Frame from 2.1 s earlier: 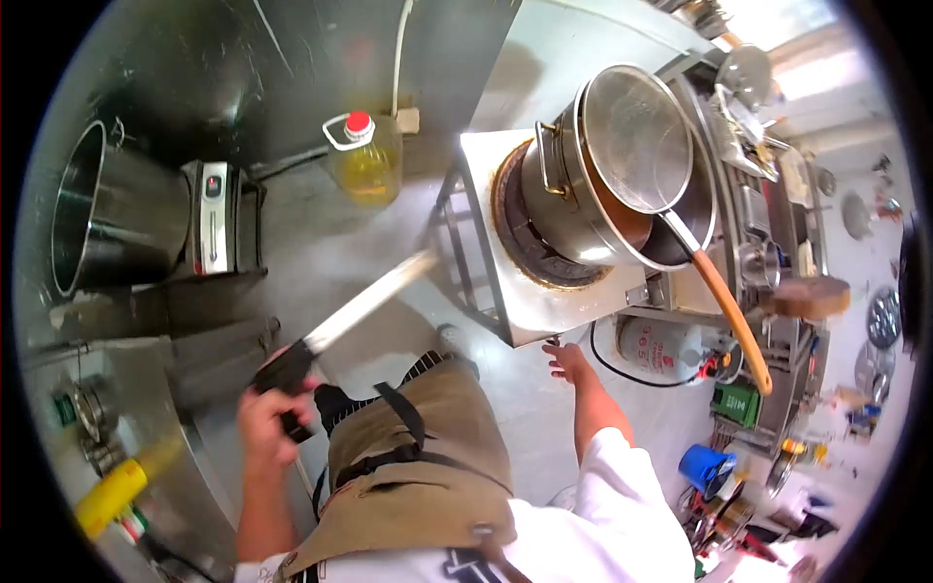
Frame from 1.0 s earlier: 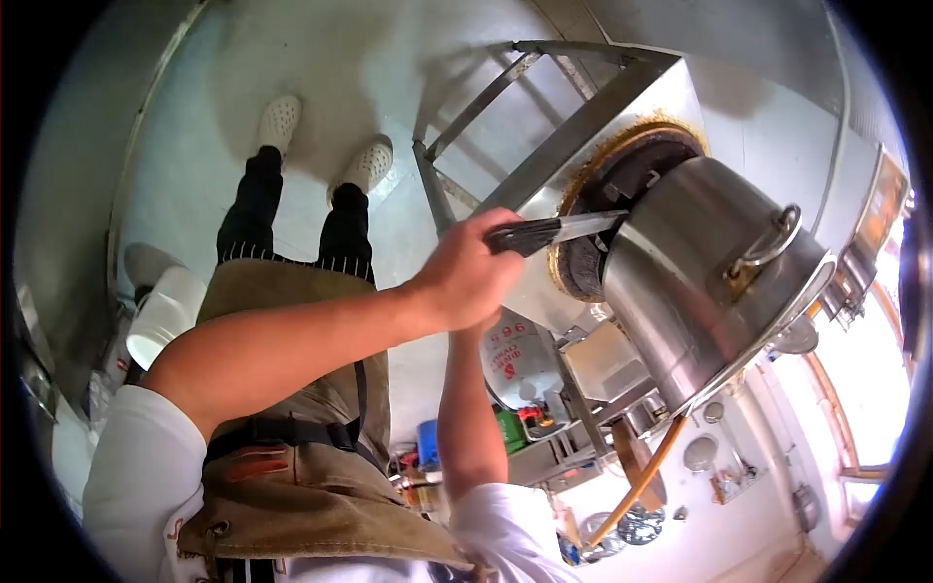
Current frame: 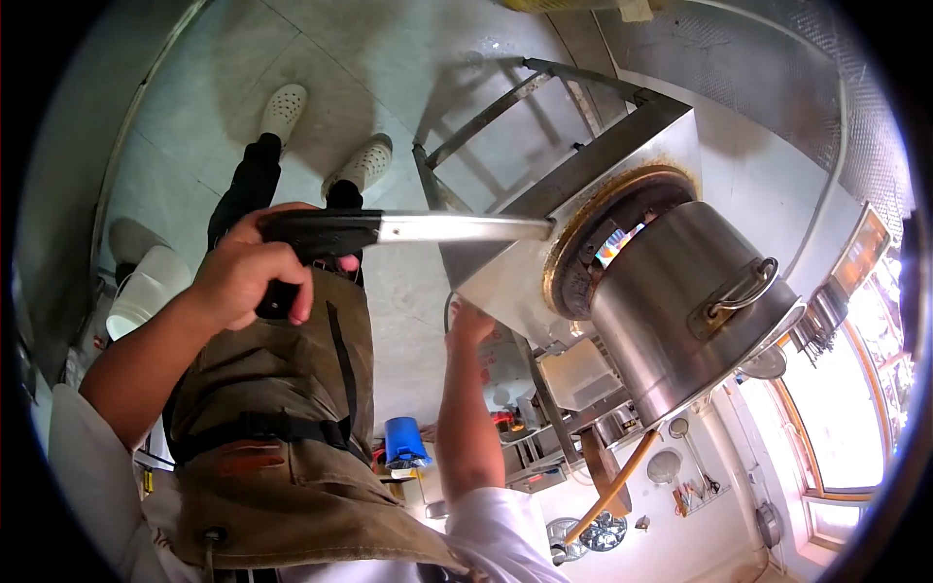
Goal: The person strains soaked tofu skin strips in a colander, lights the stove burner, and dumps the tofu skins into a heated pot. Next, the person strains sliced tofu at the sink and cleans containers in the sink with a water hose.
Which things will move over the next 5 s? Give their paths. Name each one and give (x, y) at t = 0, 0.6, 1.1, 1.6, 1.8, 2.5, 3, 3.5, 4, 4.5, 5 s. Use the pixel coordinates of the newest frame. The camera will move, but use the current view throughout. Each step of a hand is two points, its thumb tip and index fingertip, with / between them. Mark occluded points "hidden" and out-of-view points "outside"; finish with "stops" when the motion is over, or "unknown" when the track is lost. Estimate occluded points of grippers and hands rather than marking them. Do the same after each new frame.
long gas lighter with black grip: (391, 227) (395, 224) (389, 219) (384, 214) (382, 213) (385, 215) (43, 232) hidden hidden hidden hidden
small stove gas knob: (456, 303) (455, 303) (455, 302) (455, 303) (455, 303) (456, 302) hidden hidden hidden hidden (496, 453)
right hand: (463, 293)/(476, 288) (457, 303)/(468, 294) (459, 300)/(469, 292) (465, 295)/(477, 286) (464, 298)/(476, 290) (457, 302)/(466, 293) (381, 337)/(372, 326) unknown

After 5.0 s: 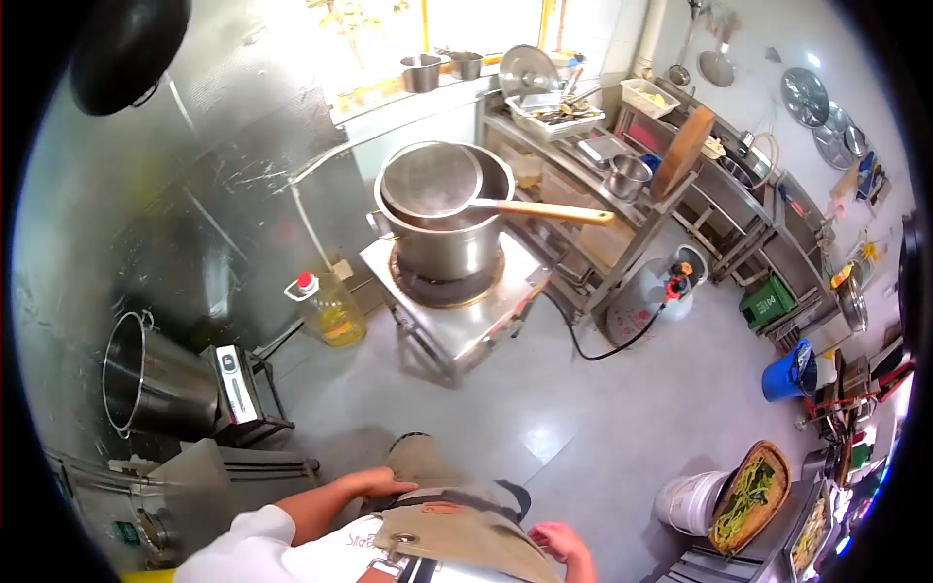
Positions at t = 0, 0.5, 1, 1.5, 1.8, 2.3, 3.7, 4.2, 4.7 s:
mesh skimmer with wooden handle: (475, 201) (475, 201) (475, 201) (475, 201) (475, 201) (475, 201) (475, 201) (475, 201) (519, 152)
round cream plastic colander: hidden (705, 145) (705, 145) (705, 145) (705, 145) (706, 144) (780, 319) (703, 315) (482, 161)
bunch of tofu skin strips: hidden (709, 145) (709, 145) (709, 145) (709, 145) (709, 144) (766, 337) (671, 351) (459, 181)
left hand: (415, 488)/(385, 495) (649, 388)/(630, 387) (730, 298)/(720, 301) (749, 244)/(743, 251) (737, 221)/(735, 229) (770, 248)/(770, 256) (804, 332)/(788, 341) (745, 352)/(713, 358) (503, 179)/(476, 176)
right hand: (536, 523)/(530, 533) (681, 472)/(671, 484) (754, 369)/(746, 382) (760, 255)/(757, 260) (745, 187)/(742, 191) (717, 152)/(714, 152) (776, 281)/(773, 291) (616, 193)/(615, 221) (603, 157)/(597, 157)

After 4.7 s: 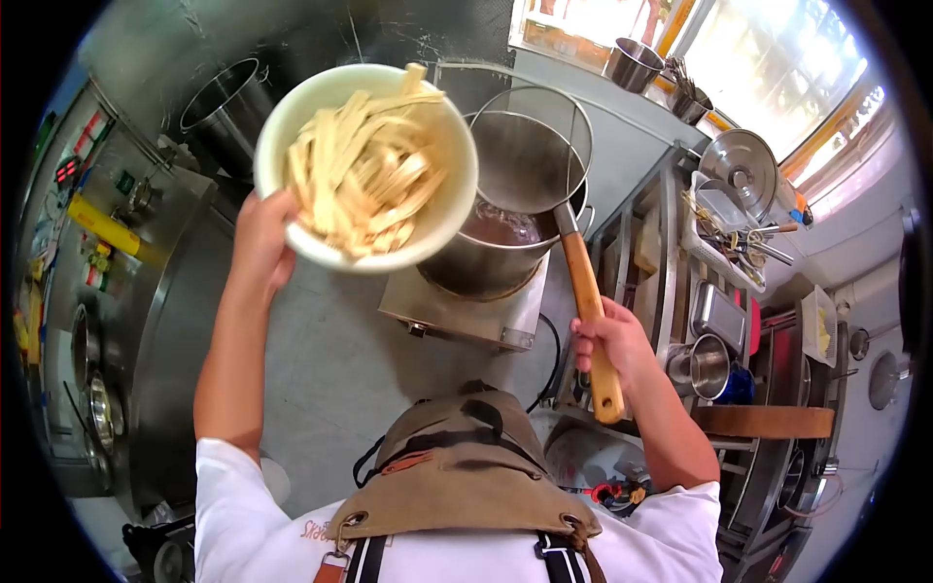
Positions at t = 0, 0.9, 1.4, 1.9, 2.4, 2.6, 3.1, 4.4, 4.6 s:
mesh skimmer with wooden handle: (561, 208) (564, 192) (551, 169) (553, 183) (478, 205) (476, 206) hidden hidden hidden
round cream plastic colander: (366, 168) (503, 107) (415, 93) (367, 103) (330, 178) (322, 196) (651, 465) (781, 522) (784, 540)
bunch of tofu skin strips: (364, 171) (515, 178) (462, 200) (462, 200) (462, 200) (462, 200) hidden hidden hidden
left hand: (298, 206)/(309, 180) (460, 115)/(482, 90) (354, 122)/(351, 92) (312, 140)/(310, 124) (275, 216)/(279, 200) (261, 240)/(265, 218) outside/(556, 541) (775, 517)/(774, 509) (768, 494)/(766, 488)
right hand: (584, 322)/(583, 312) (579, 272)/(576, 253) (543, 273)/(561, 235) (494, 288)/(528, 250) (468, 297)/(457, 281) (464, 293)/(449, 285) outside/(547, 579) (774, 545)/(771, 540) (774, 548)/(771, 548)

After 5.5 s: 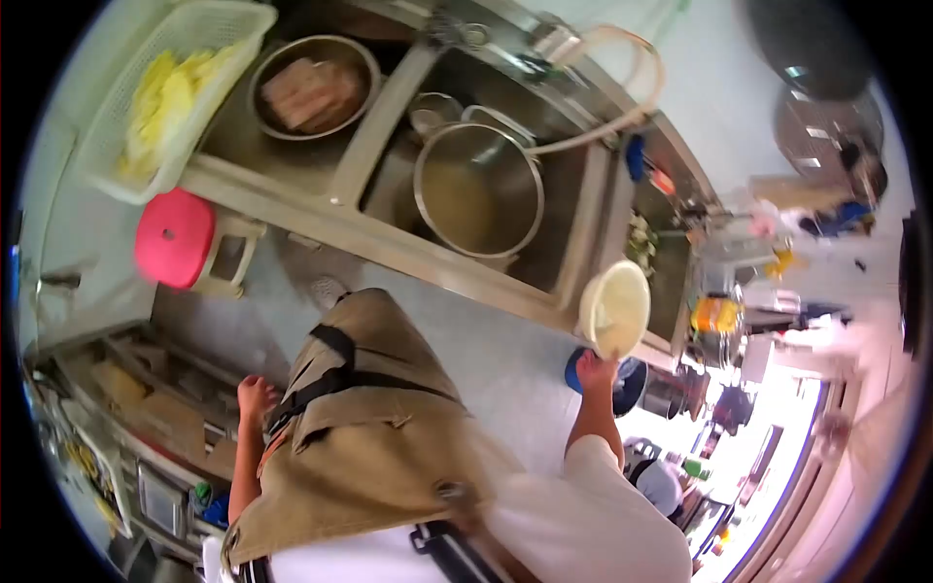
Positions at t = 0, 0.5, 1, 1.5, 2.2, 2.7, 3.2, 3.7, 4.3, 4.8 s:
translucent rectangular plastic tub: (124, 374) (124, 374) hidden hidden (160, 316) (184, 328) (217, 312) (237, 333) (385, 249) (444, 230)
pile of sliced tofu: hidden hidden hidden hidden (104, 343) (124, 336) (148, 320) (232, 292) (401, 265) (450, 250)
left hand: (266, 375)/(268, 375) (249, 391)/(257, 405) (160, 392)/(169, 386) (180, 447)/(173, 432) (125, 381)/(128, 382) (110, 371)/(112, 374) (118, 356)/(123, 362) (138, 361)/(144, 365) (288, 318)/(283, 312) (379, 298)/(372, 297)
right hand: (595, 356)/(592, 353) (379, 309)/(390, 310) (121, 352)/(127, 347) (94, 381)/(100, 385) (113, 333)/(114, 328) (142, 315)/(141, 311) (183, 294)/(185, 286) (278, 253)/(303, 253) (512, 198)/(522, 212) (461, 223)/(463, 181)

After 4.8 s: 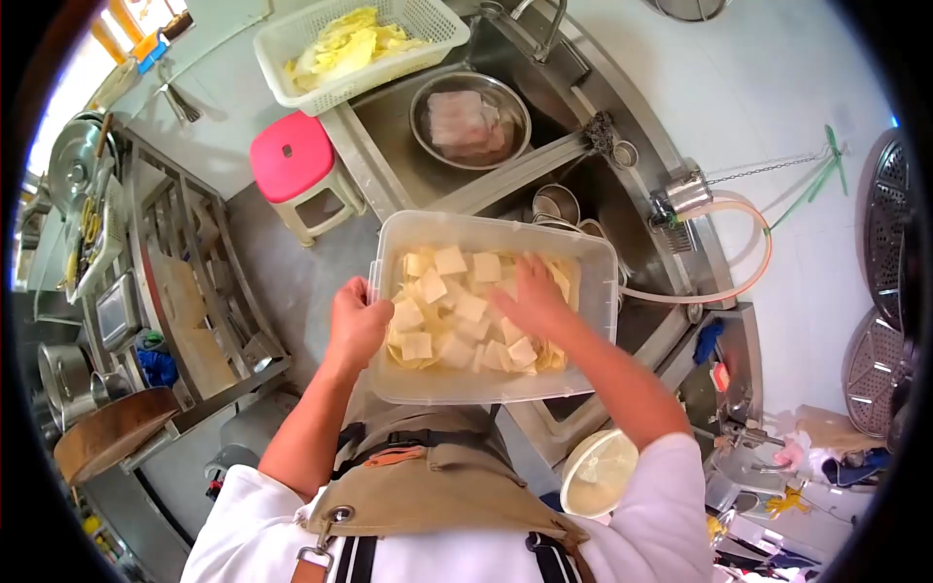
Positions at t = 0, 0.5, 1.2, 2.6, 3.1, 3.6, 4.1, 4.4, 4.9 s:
round cream plastic colander: (599, 474) (599, 474) (599, 474) (599, 474) (599, 474) (599, 474) (653, 433) (648, 347) (606, 294)
translucent rectangular plastic tub: (493, 308) (474, 292) (487, 289) (491, 300) (489, 297) (494, 296) (497, 298) (489, 297) (515, 299)
pile of sliced tofu: (469, 310) (463, 292) (467, 290) (487, 309) (478, 296) (492, 306) (489, 303) (486, 299) (514, 300)
left hand: (383, 305)/(378, 301) (385, 293)/(378, 290) (390, 295)/(386, 288) (373, 282)/(388, 268) (379, 279)/(392, 262) (384, 272)/(385, 269) (377, 283)/(399, 259) (369, 283)/(392, 259) (404, 293)/(420, 267)
right hand: (496, 296)/(521, 262) (451, 358)/(431, 318) (474, 269)/(468, 273) (527, 343)/(529, 331) (444, 318)/(444, 316) (664, 418)/(677, 408) (633, 477)/(637, 469) (622, 391)/(628, 382) (596, 356)/(604, 337)

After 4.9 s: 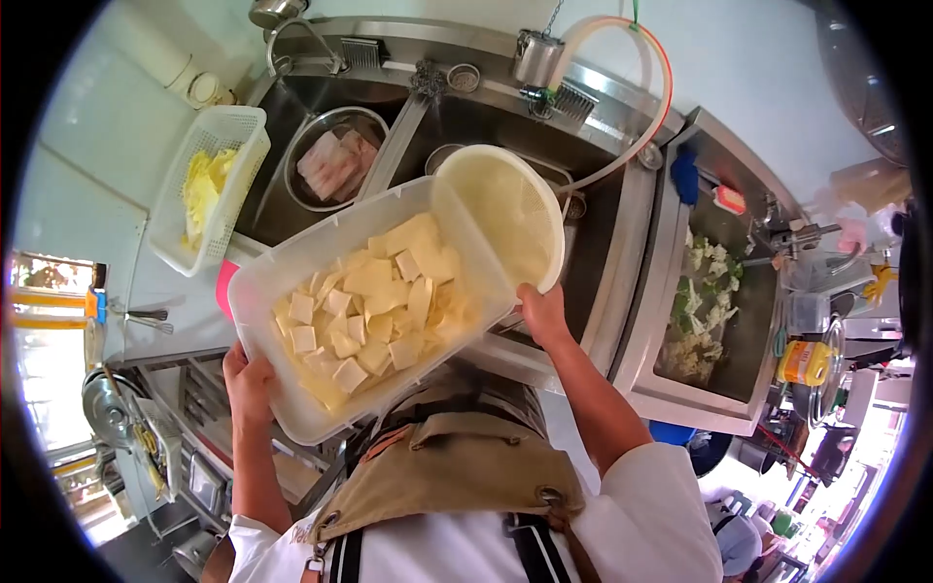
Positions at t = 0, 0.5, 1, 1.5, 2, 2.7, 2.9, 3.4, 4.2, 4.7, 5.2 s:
round cream plastic colander: (497, 222) (506, 228) (511, 229) (490, 231) (460, 229) (476, 217) (483, 218) (482, 224) (515, 256) (532, 278) (399, 254)
translucent rectangular plastic tub: (370, 306) (416, 275) (440, 236) (430, 192) (431, 145) (507, 41) (512, 101) (363, 49) (368, 93) (328, 161) (233, 214)
pile of sliced tofu: (370, 308) (462, 260) (492, 239) (494, 226) (458, 196) (481, 221) (490, 233) (484, 231) (517, 263) (532, 281) (397, 259)
left hand: (267, 367)/(273, 340) (295, 307)/(310, 269) (327, 223)/(336, 204) (344, 157)/(338, 149) (342, 131)/(333, 119) (337, 183)/(343, 178) (314, 226)/(298, 237) (110, 226)/(115, 240) (127, 258)/(111, 221) (155, 277)/(146, 263) (120, 302)/(124, 317)
right hand: (522, 289)/(527, 262) (527, 282)/(528, 265) (532, 277)/(527, 267) (512, 279)/(507, 267) (493, 267)/(482, 262) (509, 261)/(496, 249) (518, 262)/(505, 248) (519, 277)/(506, 266) (545, 312)/(534, 303) (552, 336)/(547, 324) (424, 307)/(418, 302)

